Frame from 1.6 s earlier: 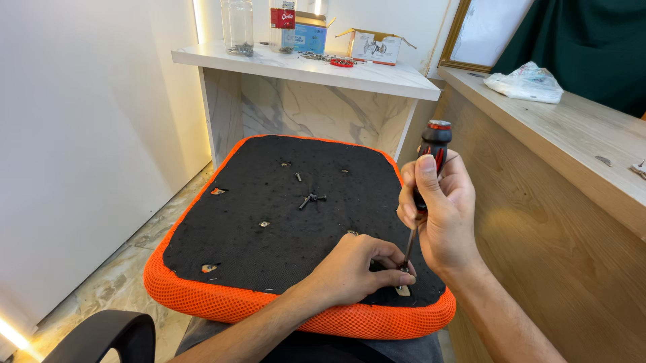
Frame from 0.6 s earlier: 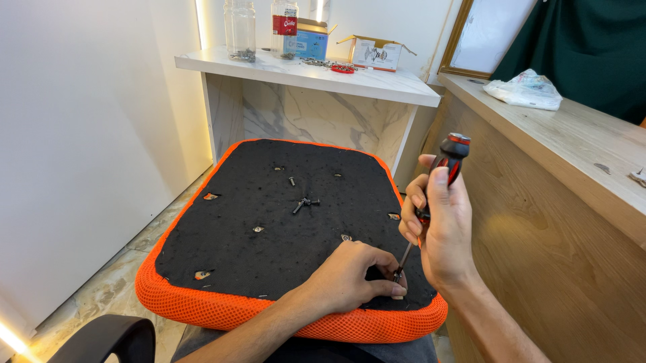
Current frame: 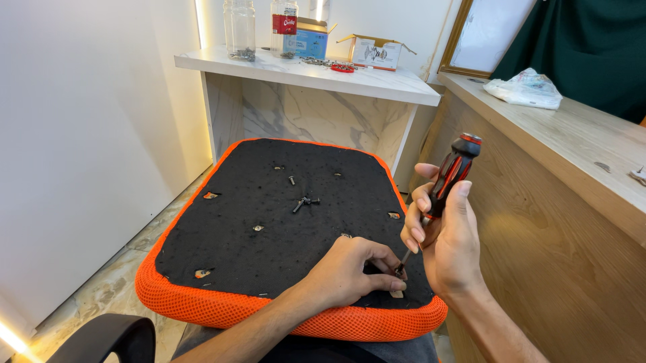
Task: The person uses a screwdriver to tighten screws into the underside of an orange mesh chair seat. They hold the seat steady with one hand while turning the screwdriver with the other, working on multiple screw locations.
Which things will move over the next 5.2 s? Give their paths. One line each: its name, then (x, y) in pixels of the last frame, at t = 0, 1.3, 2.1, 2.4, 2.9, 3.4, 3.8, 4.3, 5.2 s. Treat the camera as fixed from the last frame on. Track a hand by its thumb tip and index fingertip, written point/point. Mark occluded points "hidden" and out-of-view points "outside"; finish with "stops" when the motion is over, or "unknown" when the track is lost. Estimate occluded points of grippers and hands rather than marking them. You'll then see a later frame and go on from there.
red and black screwdriver: (441, 192) (437, 190) (433, 194) (423, 190) (425, 191) (424, 193) (424, 195) (416, 193) (424, 194)
left hand: (403, 287)/(401, 276) (382, 282)/(400, 263) (383, 275)/(373, 244) (380, 278)/(371, 248) stops
right hand: (472, 182)/(422, 172) (457, 179)/(419, 174) (437, 181)/(412, 178) (428, 186)/(408, 180) (424, 185)/(405, 180) (450, 184)/(405, 178) (453, 183)/(406, 177) (435, 187)/(396, 182) (431, 186)/(408, 181)

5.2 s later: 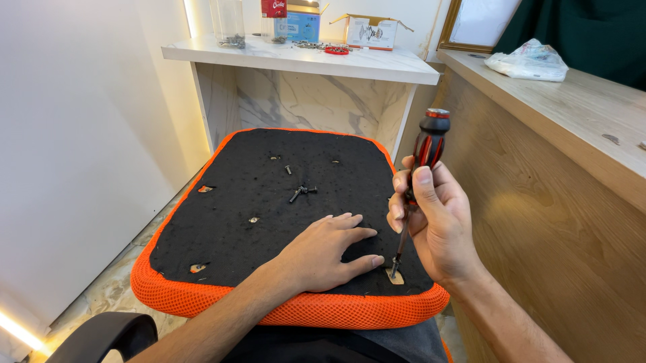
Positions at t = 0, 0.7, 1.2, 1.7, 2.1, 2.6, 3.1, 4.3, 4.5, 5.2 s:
red and black screwdriver: (421, 176) (417, 177) (416, 176) (421, 175) (420, 174) (418, 177) (413, 177) (419, 176) (422, 177) (404, 177)
right hand: (428, 169)/(405, 164) (440, 166)/(397, 161) (425, 166)/(398, 165) (422, 162)/(403, 162) (420, 160)/(403, 162) (439, 161)/(396, 163) (437, 166)/(395, 165) (446, 162)/(398, 159) (426, 164)/(407, 162) (422, 168)/(386, 169)

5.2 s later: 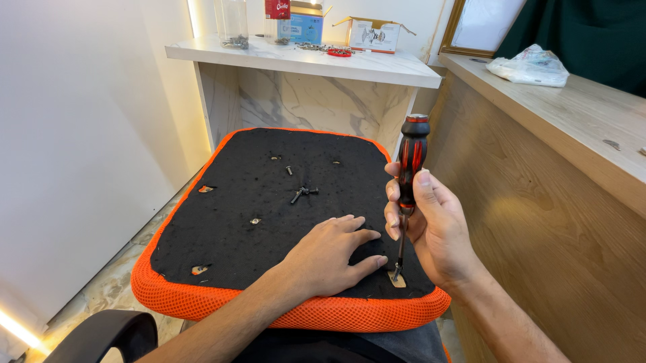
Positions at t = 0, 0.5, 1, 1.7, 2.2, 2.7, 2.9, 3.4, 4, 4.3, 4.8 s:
red and black screwdriver: (408, 179) (416, 180) (418, 181) (416, 180) (414, 180) (431, 182) (423, 182) (414, 180) (429, 183) stops
right hand: (426, 171)/(390, 171) (428, 169)/(400, 171) (414, 176)/(399, 174) (418, 172)/(401, 167) (416, 175)/(398, 177) (451, 167)/(410, 170) (449, 163)/(408, 170) (430, 167)/(395, 168) (427, 170)/(408, 170) (430, 167)/(404, 169) (428, 168)/(412, 172)

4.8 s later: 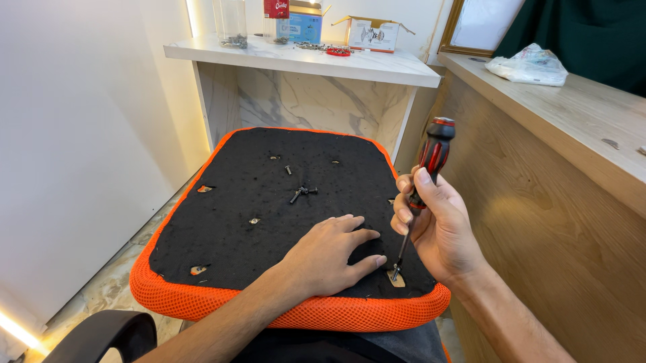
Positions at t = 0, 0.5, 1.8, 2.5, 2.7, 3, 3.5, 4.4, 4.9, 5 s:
red and black screwdriver: (425, 182) (421, 182) (427, 183) (421, 182) (420, 183) (432, 186) (434, 186) (411, 182) (419, 183) (417, 182)
right hand: (427, 167)/(410, 171) (426, 169)/(403, 172) (441, 166)/(407, 170) (426, 168)/(404, 166) (455, 167)/(401, 169) (424, 167)/(411, 174) (425, 168)/(414, 176) (437, 170)/(395, 171) (449, 166)/(399, 164) (436, 169)/(399, 166)

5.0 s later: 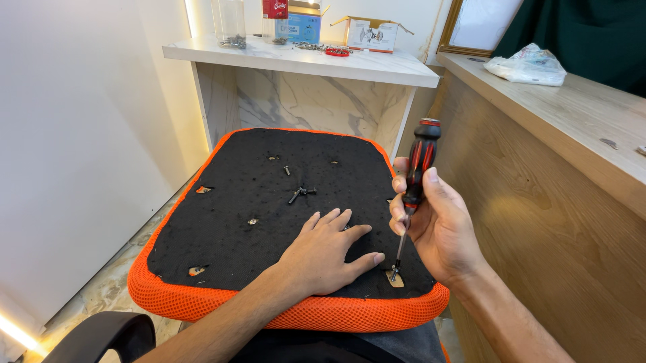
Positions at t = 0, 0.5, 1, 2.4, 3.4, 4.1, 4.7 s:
red and black screwdriver: (416, 183) (416, 184) (418, 185) (417, 193) (426, 204) (431, 205) (436, 205)
orange mesh chair seat: (288, 220) (289, 221) (289, 220) (290, 223) (301, 224) (298, 225) (290, 225)
small dark metal screw: (394, 273) (394, 274) (395, 274) (392, 283) (398, 295) (396, 293) (392, 288)
left hand: (379, 261)/(364, 230) (379, 260)/(364, 231) (379, 260)/(365, 231) (373, 298)/(382, 281) (381, 311)/(397, 285) (380, 310)/(394, 284) (377, 308)/(392, 280)
right hand: (435, 170)/(398, 167) (440, 169)/(401, 170) (441, 166)/(400, 168) (440, 172)/(402, 168) (454, 186)/(411, 176) (433, 189)/(415, 189) (468, 184)/(418, 177)

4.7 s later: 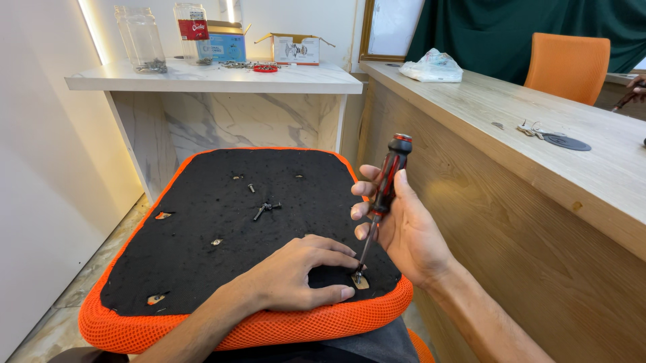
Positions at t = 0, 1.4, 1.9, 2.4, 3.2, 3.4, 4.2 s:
red and black screwdriver: (383, 196) (367, 188) (374, 190) (369, 189) (361, 189) (374, 189) (380, 192)
small dark metal screw: (357, 276) (355, 270) (354, 266) stops
left hand: (347, 297)/(356, 270) (350, 274)/(348, 263) (362, 277)/(346, 268) stops
right hand: (405, 173)/(364, 173) (370, 180)/(350, 183) (380, 176)/(353, 176) (363, 185)/(354, 182) (375, 178)/(347, 178) (371, 180)/(362, 182) (389, 176)/(357, 168)

